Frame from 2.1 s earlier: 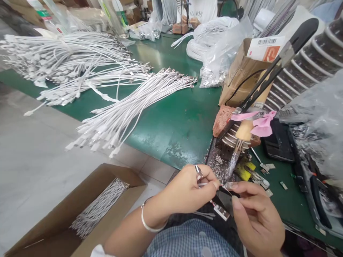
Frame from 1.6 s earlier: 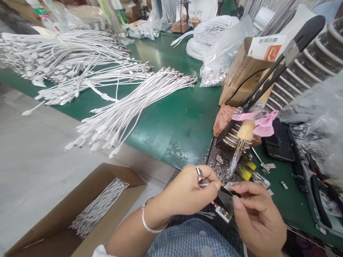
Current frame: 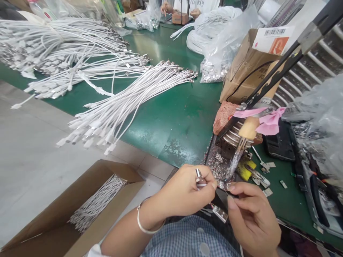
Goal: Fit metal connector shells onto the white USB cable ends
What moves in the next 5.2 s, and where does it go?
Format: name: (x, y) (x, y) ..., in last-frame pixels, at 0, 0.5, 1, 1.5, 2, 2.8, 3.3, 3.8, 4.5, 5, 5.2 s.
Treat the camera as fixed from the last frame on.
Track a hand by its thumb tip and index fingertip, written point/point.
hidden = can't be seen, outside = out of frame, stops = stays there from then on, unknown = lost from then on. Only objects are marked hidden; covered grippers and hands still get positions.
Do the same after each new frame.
right hand: (231, 201)/(232, 207) (231, 198)/(235, 206) (231, 198)/(234, 205) (231, 199)/(234, 205) (229, 196)/(231, 201) stops

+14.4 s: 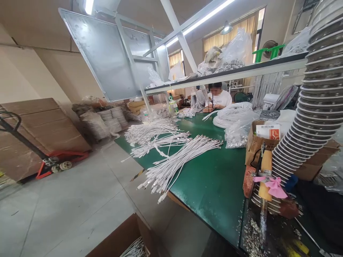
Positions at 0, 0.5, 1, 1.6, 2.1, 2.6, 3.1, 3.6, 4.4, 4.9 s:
white USB cable: hidden hidden outside outside outside outside outside (247, 249) stops
metal USB connector: hidden hidden hidden outside outside outside outside (273, 254) (274, 256) (274, 256)

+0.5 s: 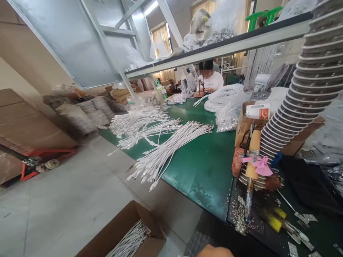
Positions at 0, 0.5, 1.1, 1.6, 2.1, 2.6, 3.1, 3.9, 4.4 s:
white USB cable: hidden outside outside outside outside (232, 236) (232, 225) stops
metal USB connector: hidden hidden outside outside outside (254, 237) (256, 226) stops

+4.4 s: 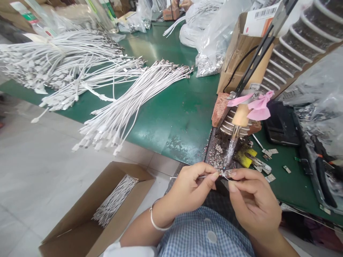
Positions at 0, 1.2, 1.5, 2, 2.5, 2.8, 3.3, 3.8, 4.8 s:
white USB cable: (205, 176) (205, 178) (205, 179) (207, 184) (208, 183) (212, 186) (215, 199) (216, 204) (211, 178)
metal USB connector: (227, 173) (227, 175) (226, 176) (225, 179) (224, 181) (224, 183) (225, 198) (227, 203) (228, 174)
left hand: (217, 175)/(218, 180) (217, 175)/(219, 180) (217, 177)/(219, 182) (215, 183)/(219, 188) (214, 183)/(217, 186) (215, 188)/(218, 189) (219, 199)/(220, 199) (218, 203)/(222, 204) (217, 176)/(220, 180)
right hand: (231, 185)/(232, 188) (231, 186)/(230, 190) (231, 186)/(231, 191) (232, 190)/(233, 195) (232, 193)/(232, 198) (238, 190)/(235, 191) (241, 200)/(227, 197) (240, 203)/(231, 200) (232, 184)/(232, 186)

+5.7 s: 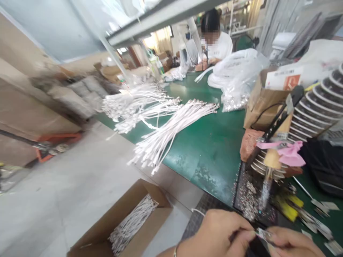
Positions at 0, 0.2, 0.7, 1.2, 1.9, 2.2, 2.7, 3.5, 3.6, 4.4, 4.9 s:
white USB cable: (244, 231) (196, 216) (237, 239) (238, 231) (242, 219) (243, 215) stops
metal USB connector: hidden hidden (264, 243) (263, 235) (263, 219) (264, 215) stops
left hand: (252, 238)/(252, 235) (249, 243)/(246, 238) (254, 242)/(252, 250) (250, 234)/(251, 241) (249, 219)/(253, 225) (249, 215)/(253, 220) (251, 214)/(254, 219) (250, 215)/(255, 222) (250, 216)/(255, 223) (250, 216)/(254, 220) (250, 214)/(255, 220)

